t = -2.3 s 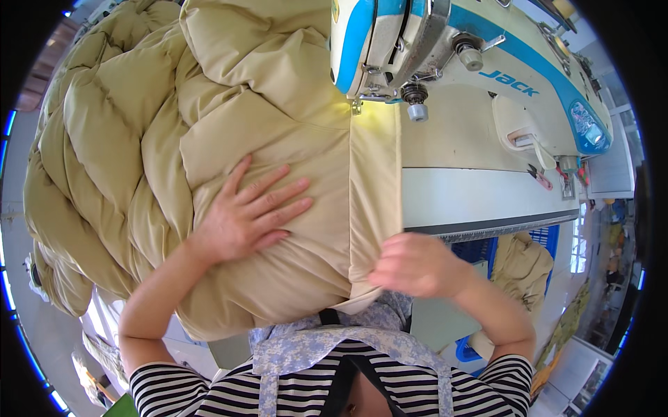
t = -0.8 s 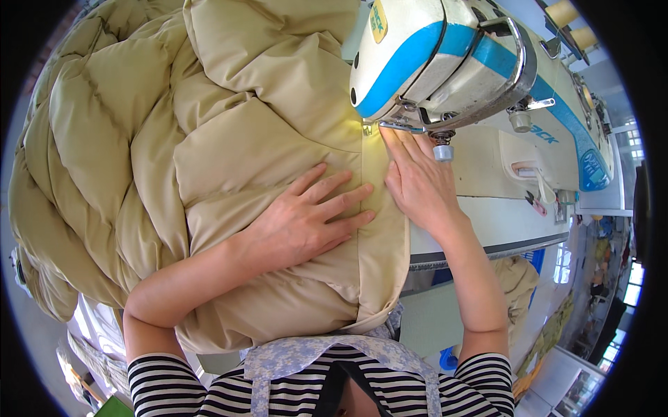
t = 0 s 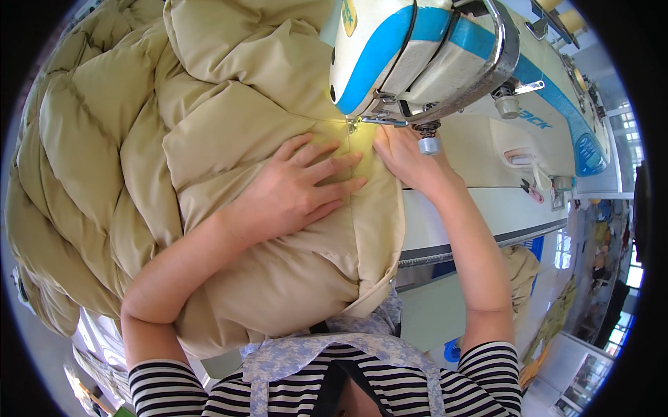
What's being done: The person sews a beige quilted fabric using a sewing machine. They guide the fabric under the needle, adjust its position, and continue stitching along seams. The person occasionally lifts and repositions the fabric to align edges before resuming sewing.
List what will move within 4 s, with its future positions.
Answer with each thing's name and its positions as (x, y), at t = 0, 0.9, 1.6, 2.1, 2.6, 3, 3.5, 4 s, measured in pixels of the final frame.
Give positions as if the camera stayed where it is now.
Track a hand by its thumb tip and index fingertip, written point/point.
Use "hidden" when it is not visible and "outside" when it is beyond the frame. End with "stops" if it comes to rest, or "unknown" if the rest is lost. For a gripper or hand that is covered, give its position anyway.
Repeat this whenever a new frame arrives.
beige quilted puffer jacket: (204, 167) (175, 206) (165, 237) (157, 224) (172, 208) (177, 183) (178, 173) (186, 175)
left hand: (336, 204)/(359, 185) (210, 209)/(212, 179) (73, 210)/(67, 189) (309, 241)/(330, 209) (331, 222)/(336, 207) (317, 234)/(351, 215) (323, 249)/(355, 226) (320, 253)/(356, 236)
right hand: (381, 129)/(388, 137) (362, 291)/(363, 278) (374, 344)/(348, 331) (350, 285)/(336, 258) (357, 276)/(347, 254) (352, 285)/(354, 273) (376, 146)/(370, 116) (375, 142)/(368, 118)

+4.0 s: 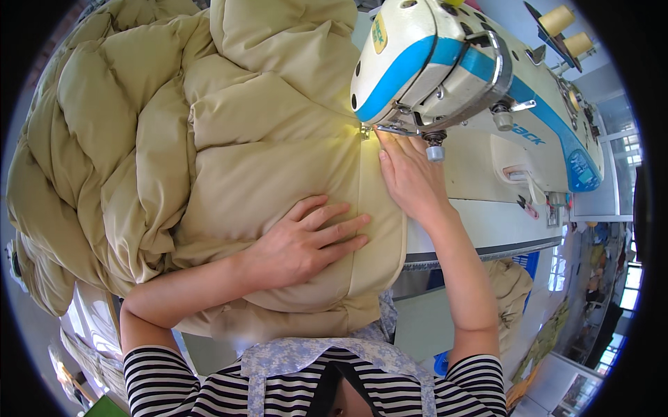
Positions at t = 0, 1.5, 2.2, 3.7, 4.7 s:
left hand: (326, 253)/(362, 238) (334, 211)/(364, 196) (324, 175)/(359, 163) (332, 226)/(364, 208) (327, 248)/(360, 224)
right hand: (385, 153)/(379, 130) (383, 143)/(389, 151) (390, 126)/(395, 122) (358, 306)/(359, 295) (381, 156)/(380, 147)

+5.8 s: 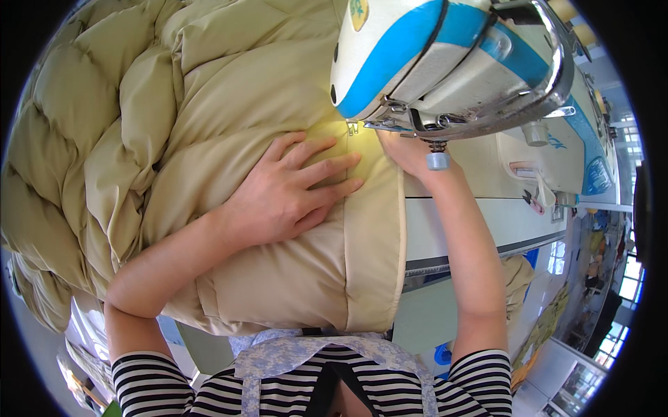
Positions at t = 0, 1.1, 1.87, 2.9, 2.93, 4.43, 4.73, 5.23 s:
beige quilted puffer jacket: (193, 156) (183, 176) (186, 155) (159, 195) (159, 193) (182, 159) stops
left hand: (323, 206)/(357, 182) (306, 119)/(306, 77) (288, 119)/(301, 83) (327, 236)/(346, 214) (322, 235)/(341, 213) (313, 260)/(349, 230) (312, 249)/(348, 224) (309, 234)/(345, 214)
right hand: (376, 127)/(384, 124) (364, 29)/(370, 18) (461, 74)/(419, 54) (344, 296)/(335, 278) (344, 297)/(335, 280) (374, 142)/(376, 140) (374, 134)/(379, 143) (369, 131)/(376, 137)

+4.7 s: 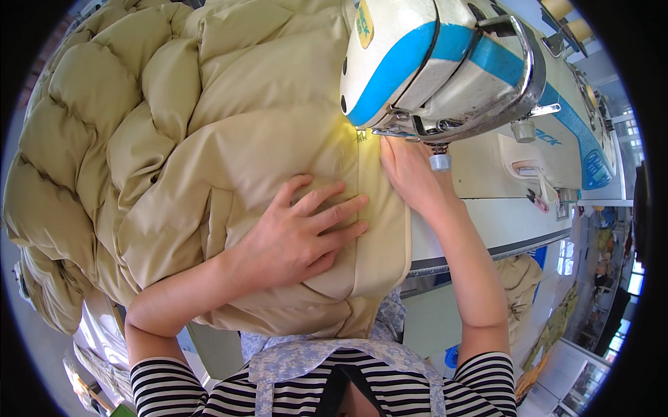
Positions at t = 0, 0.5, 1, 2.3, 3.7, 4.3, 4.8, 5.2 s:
beige quilted puffer jacket: (204, 167) (203, 169) (203, 173) (209, 193) (214, 169) (214, 159) (171, 188) (164, 195)
left hand: (328, 251)/(362, 226) (325, 237)/(359, 217) (333, 218)/(361, 198) (320, 128)/(330, 97) (326, 121)/(326, 91) (326, 121)/(325, 93) (187, 176)/(169, 132) (118, 207)/(122, 173)
right hand: (385, 142)/(389, 150) (380, 140)/(387, 146) (378, 120)/(381, 107) (387, 104)/(393, 93) (440, 58)/(422, 42) (434, 55)/(405, 36) (433, 210)/(410, 193) (344, 324)/(330, 313)

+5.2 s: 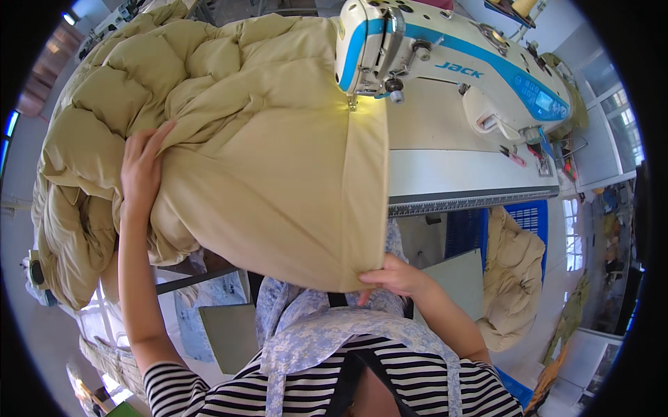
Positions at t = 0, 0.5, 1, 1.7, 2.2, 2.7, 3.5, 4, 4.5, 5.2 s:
beige quilted puffer jacket: (214, 146) (216, 147) (226, 139) (232, 139) (234, 139) (237, 134) (233, 138) (231, 147) (226, 136) (231, 137)
left hand: (167, 161)/(179, 130) (347, 167)/(357, 147) (334, 186)/(359, 164) (336, 194)/(358, 170) (337, 191)/(359, 170) (336, 181)/(357, 159) (336, 160)/(353, 140) (326, 225)/(337, 207) (355, 200)/(361, 171) (352, 211)/(361, 179)
right hand: (356, 271)/(343, 265) (372, 255)/(360, 248) (408, 214)/(414, 216) (374, 130)/(369, 116) (375, 128)/(374, 121) (377, 122)/(383, 130) (377, 119)/(382, 119) (376, 241)/(361, 222) (379, 244)/(368, 230) (372, 129)/(369, 120)

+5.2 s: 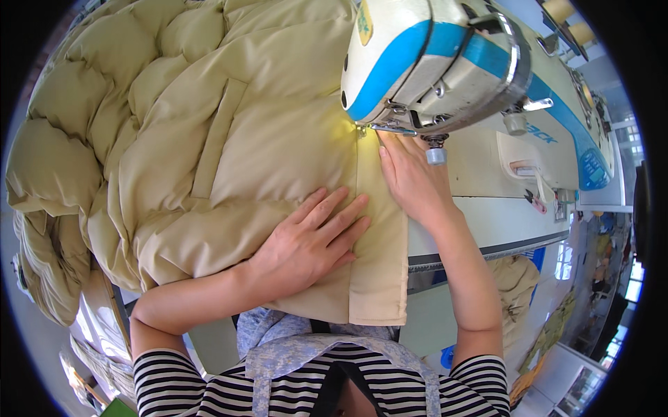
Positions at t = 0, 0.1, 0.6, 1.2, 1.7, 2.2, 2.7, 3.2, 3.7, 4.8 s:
beige quilted puffer jacket: (198, 151) (197, 156) (201, 153) (202, 142) (202, 131) (200, 139) (195, 146) (192, 136) (194, 129) (195, 124)
left hand: (346, 256)/(362, 221) (346, 257)/(360, 222) (343, 249)/(362, 213) (342, 230)/(365, 193) (347, 202)/(366, 168) (323, 262)/(340, 241) (331, 248)/(339, 240) (351, 247)/(364, 211) (346, 254)/(360, 221) (348, 231)/(363, 197)
right hand: (383, 149)/(381, 135) (383, 148)/(381, 136) (383, 144)/(389, 148) (384, 132)/(386, 131) (388, 125)/(392, 118) (379, 275)/(386, 232) (374, 248)/(371, 238) (386, 218)/(387, 207) (386, 157)/(383, 135) (391, 140)/(397, 145)

